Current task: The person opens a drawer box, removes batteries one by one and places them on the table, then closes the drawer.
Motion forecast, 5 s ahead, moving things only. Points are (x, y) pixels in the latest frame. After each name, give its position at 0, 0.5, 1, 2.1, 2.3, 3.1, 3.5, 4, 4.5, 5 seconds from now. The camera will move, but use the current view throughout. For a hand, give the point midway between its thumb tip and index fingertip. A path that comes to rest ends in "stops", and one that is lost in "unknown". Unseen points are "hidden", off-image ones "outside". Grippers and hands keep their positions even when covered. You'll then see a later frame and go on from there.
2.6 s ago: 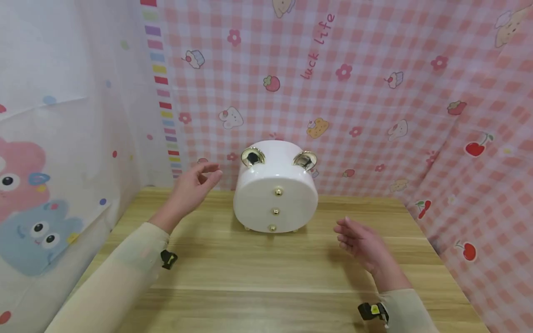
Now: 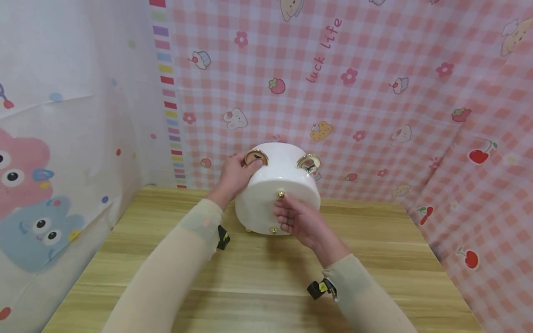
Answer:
white drawer with gold knob: (280, 191) (280, 191) (280, 191) (279, 194) (280, 195) (281, 198) (281, 201) (281, 204) stops
right hand: (278, 197) (278, 194) (277, 193) (277, 201) (278, 201) (279, 208) (279, 212) (279, 217) (278, 220) (278, 224)

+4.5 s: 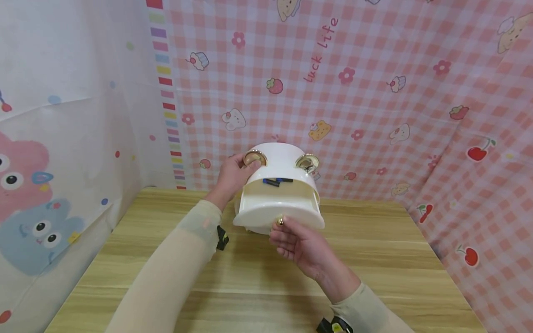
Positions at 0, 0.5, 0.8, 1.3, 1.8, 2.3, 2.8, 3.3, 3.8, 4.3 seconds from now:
right hand: (277, 220) (277, 223) (276, 226) (276, 229) (278, 232) (279, 233) (279, 234) (277, 242) (281, 245) (288, 232)

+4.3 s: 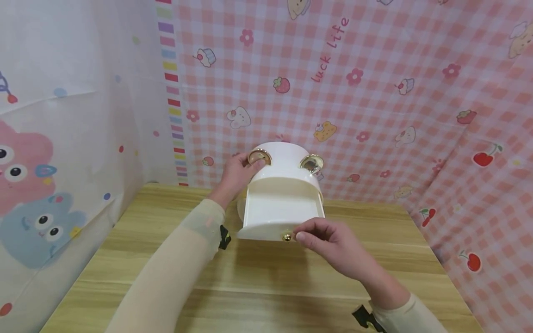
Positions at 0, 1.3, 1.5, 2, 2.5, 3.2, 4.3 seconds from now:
right hand: (293, 233) (296, 203) (292, 208) (286, 215) (286, 220) (282, 225) (288, 225)

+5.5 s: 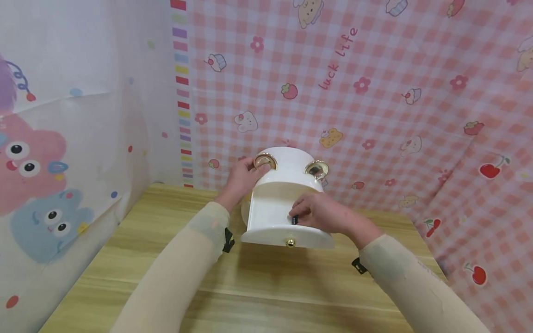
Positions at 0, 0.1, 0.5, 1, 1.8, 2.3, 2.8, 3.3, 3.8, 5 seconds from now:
blue and black battery: (294, 220) (294, 220) (296, 219) (297, 214) (313, 199) (329, 194) (340, 194) (344, 198) (341, 204) (344, 223)
right hand: (290, 219) (290, 219) (292, 220) (293, 215) (308, 201) (324, 194) (335, 194) (338, 199) (335, 206) (337, 223)

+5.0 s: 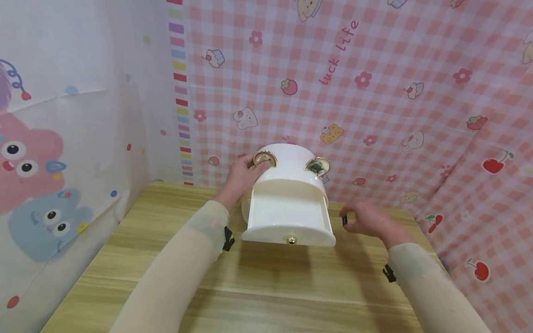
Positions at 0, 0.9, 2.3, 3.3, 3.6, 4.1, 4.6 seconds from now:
blue and black battery: (345, 220) (341, 234) (337, 241) (337, 242) (337, 242) (337, 242) hidden
right hand: (338, 221) (334, 235) (331, 242) (338, 214) (314, 209) (282, 212) (270, 217)

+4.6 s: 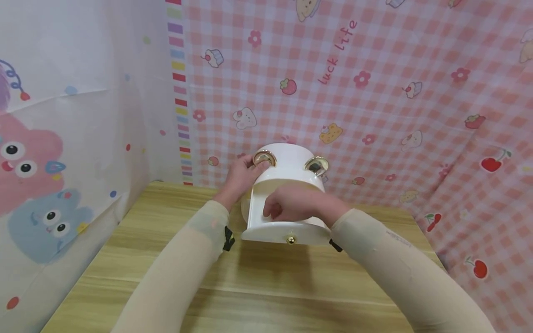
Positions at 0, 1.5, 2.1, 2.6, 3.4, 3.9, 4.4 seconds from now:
blue and black battery: hidden (257, 224) (263, 214) (268, 214) (274, 214) (277, 212) (281, 206)
right hand: (269, 216) (260, 223) (261, 213) (262, 215) (271, 215) (274, 214) (278, 208)

